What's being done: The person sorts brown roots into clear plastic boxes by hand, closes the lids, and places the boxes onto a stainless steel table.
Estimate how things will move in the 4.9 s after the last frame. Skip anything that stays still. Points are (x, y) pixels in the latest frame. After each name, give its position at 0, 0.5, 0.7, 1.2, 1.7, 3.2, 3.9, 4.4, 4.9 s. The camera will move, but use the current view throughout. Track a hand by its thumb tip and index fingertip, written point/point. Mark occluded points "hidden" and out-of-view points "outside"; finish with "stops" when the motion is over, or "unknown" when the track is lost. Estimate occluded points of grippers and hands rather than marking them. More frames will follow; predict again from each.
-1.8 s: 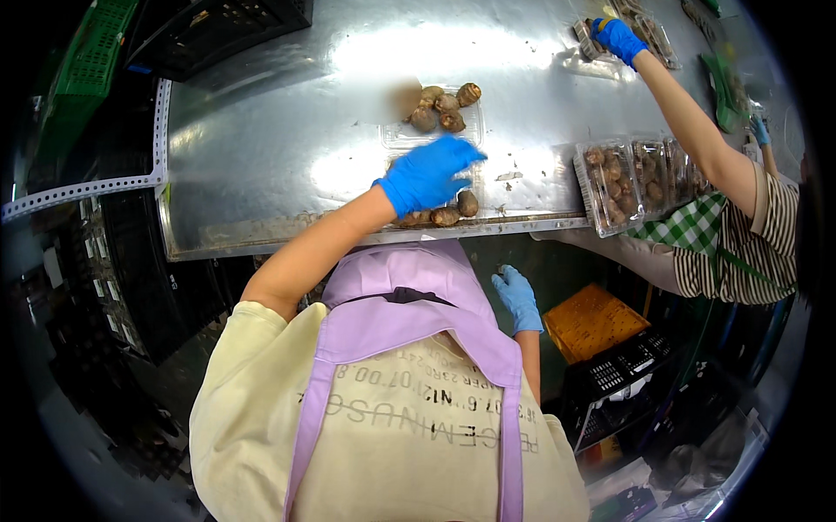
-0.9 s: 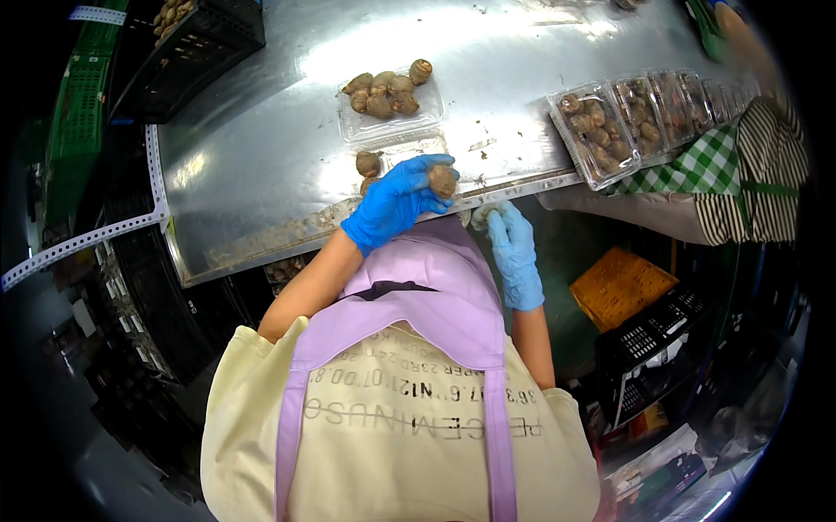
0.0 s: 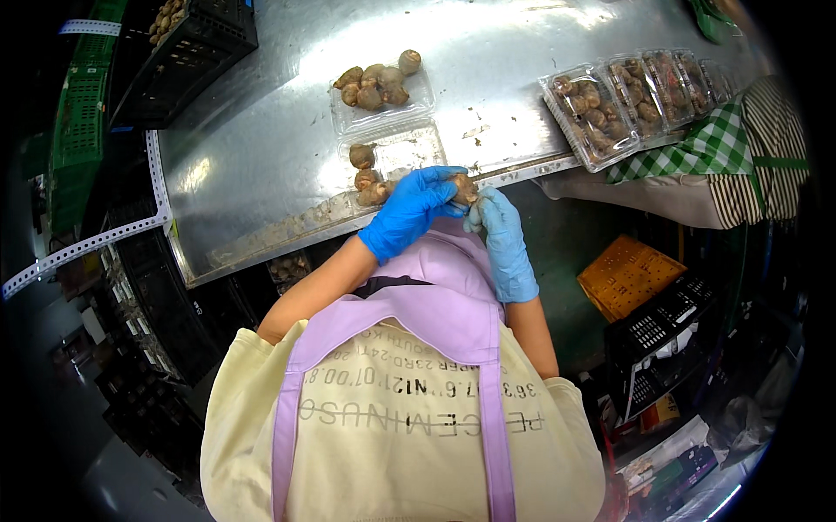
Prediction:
brown taro root: (461, 189) (466, 193) (467, 197) (465, 192) (462, 192) (282, 65) hidden hidden hidden
round brown taro root: (362, 157) (362, 157) (362, 157) (362, 157) (362, 157) (362, 157) (373, 151) (384, 147) (458, 198)
left hand: (454, 187)/(462, 171) (464, 206)/(468, 178) (466, 207)/(469, 180) (463, 201)/(468, 176) (454, 187)/(465, 181) (281, 69)/(299, 57) (372, 168)/(379, 158) (382, 147)/(393, 128) (449, 181)/(459, 189)
right hand: (480, 201)/(468, 195) (472, 208)/(474, 193) (476, 208)/(474, 189) (477, 207)/(468, 192) (480, 205)/(461, 193) (528, 231)/(525, 244) (521, 267)/(517, 271) (519, 228)/(513, 226) (467, 208)/(478, 211)

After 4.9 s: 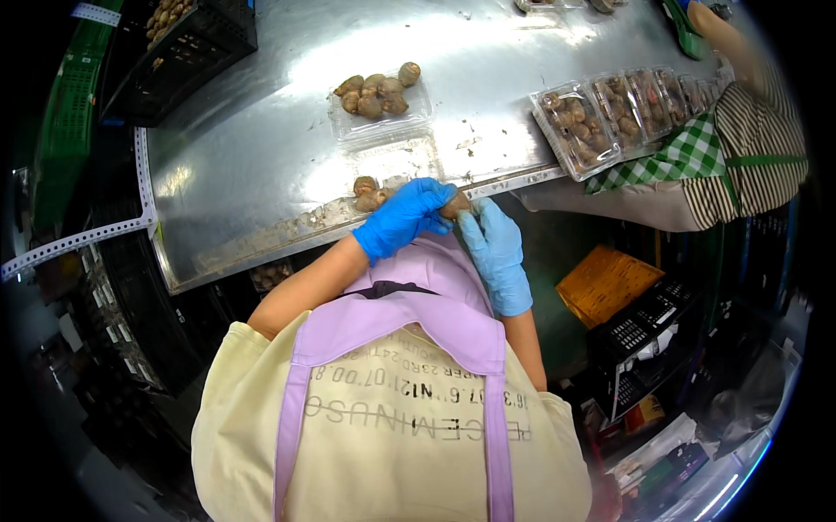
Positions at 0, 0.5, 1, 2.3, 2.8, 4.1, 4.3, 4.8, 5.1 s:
round brown taro root: (455, 205) (469, 212) (470, 212) hidden hidden hidden hidden hidden hidden
brown taro root: (411, 194) (411, 194) hidden (410, 193) (425, 164) (473, 216) (479, 215) (463, 186) (372, 111)
left hand: (447, 188)/(455, 197) (458, 195)/(472, 203) (460, 223)/(477, 195) (411, 192)/(412, 169) (420, 166)/(438, 153) (465, 229)/(483, 209) (472, 229)/(489, 208) (464, 206)/(472, 178) (384, 131)/(384, 103)
right hand: (463, 215)/(472, 217) (489, 218)/(484, 226) (496, 207)/(482, 203) (493, 280)/(492, 282) (504, 243)/(500, 241) (482, 222)/(487, 227) (488, 220)/(486, 222) (512, 230)/(504, 228) (505, 262)/(511, 253)

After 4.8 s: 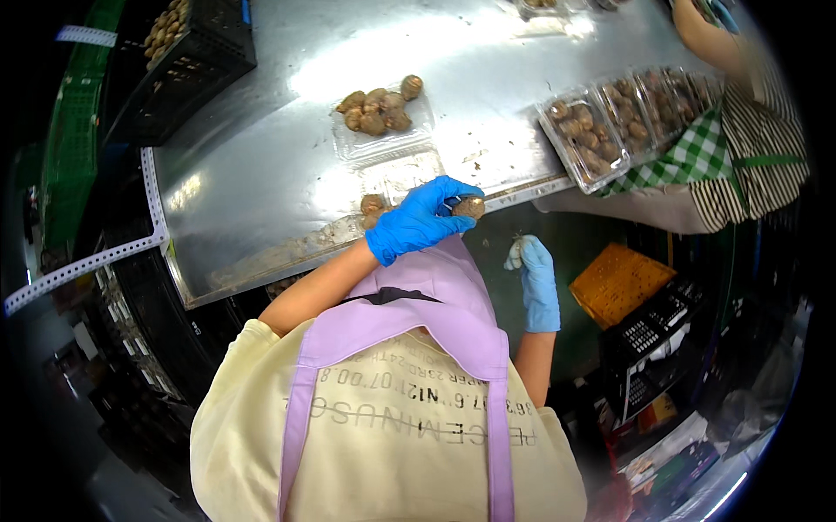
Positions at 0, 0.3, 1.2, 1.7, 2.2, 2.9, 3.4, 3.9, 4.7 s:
brown taro root: (468, 207) (374, 133) (345, 130) stops
oblong brown taro root: (377, 220) (377, 220) (396, 192) (466, 220) (470, 229) (457, 203) (393, 136) stops
oblong brown taro root: (394, 214) (394, 214) (394, 214) (394, 214) (394, 214) (394, 214) (394, 214) (396, 216) (469, 217)
left hand: (471, 224)/(478, 195) (388, 149)/(387, 120) (395, 193)/(405, 176) (453, 204)/(467, 205) (469, 222)/(474, 215) (453, 206)/(459, 182) (396, 141)/(387, 124) (396, 220)/(402, 203) (465, 231)/(479, 200)
right hand: (521, 242)/(513, 240) (516, 269)/(522, 260) (504, 263)/(501, 262) (484, 235)/(480, 237) (481, 245)/(484, 243) (518, 254)/(532, 230) (501, 254)/(506, 237) (495, 251)/(499, 236) (492, 232)/(489, 233)

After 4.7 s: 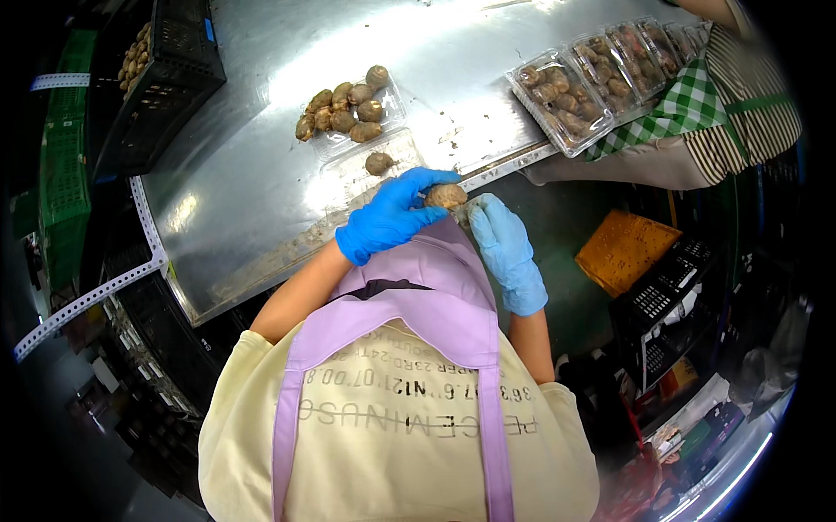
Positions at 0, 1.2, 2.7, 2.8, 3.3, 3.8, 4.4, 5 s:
oblong brown taro root: (445, 197) (481, 210) (337, 143) stops
round brown taro root: (379, 163) (379, 163) hidden (380, 173) (435, 180) (465, 213) (463, 226) (473, 230)
left hand: (445, 213)/(456, 179) (471, 224)/(493, 195) (377, 175)/(401, 163) (380, 168)/(401, 150) (432, 195)/(443, 161) (455, 229)/(474, 197) (459, 236)/(475, 213) (464, 238)/(485, 216)
right hand: (474, 210)/(472, 211) (497, 217)/(490, 224) (499, 243)/(504, 232) (499, 244)/(503, 233) (496, 214)/(491, 204) (489, 223)/(491, 226) (472, 231)/(482, 230) (488, 236)/(483, 239)

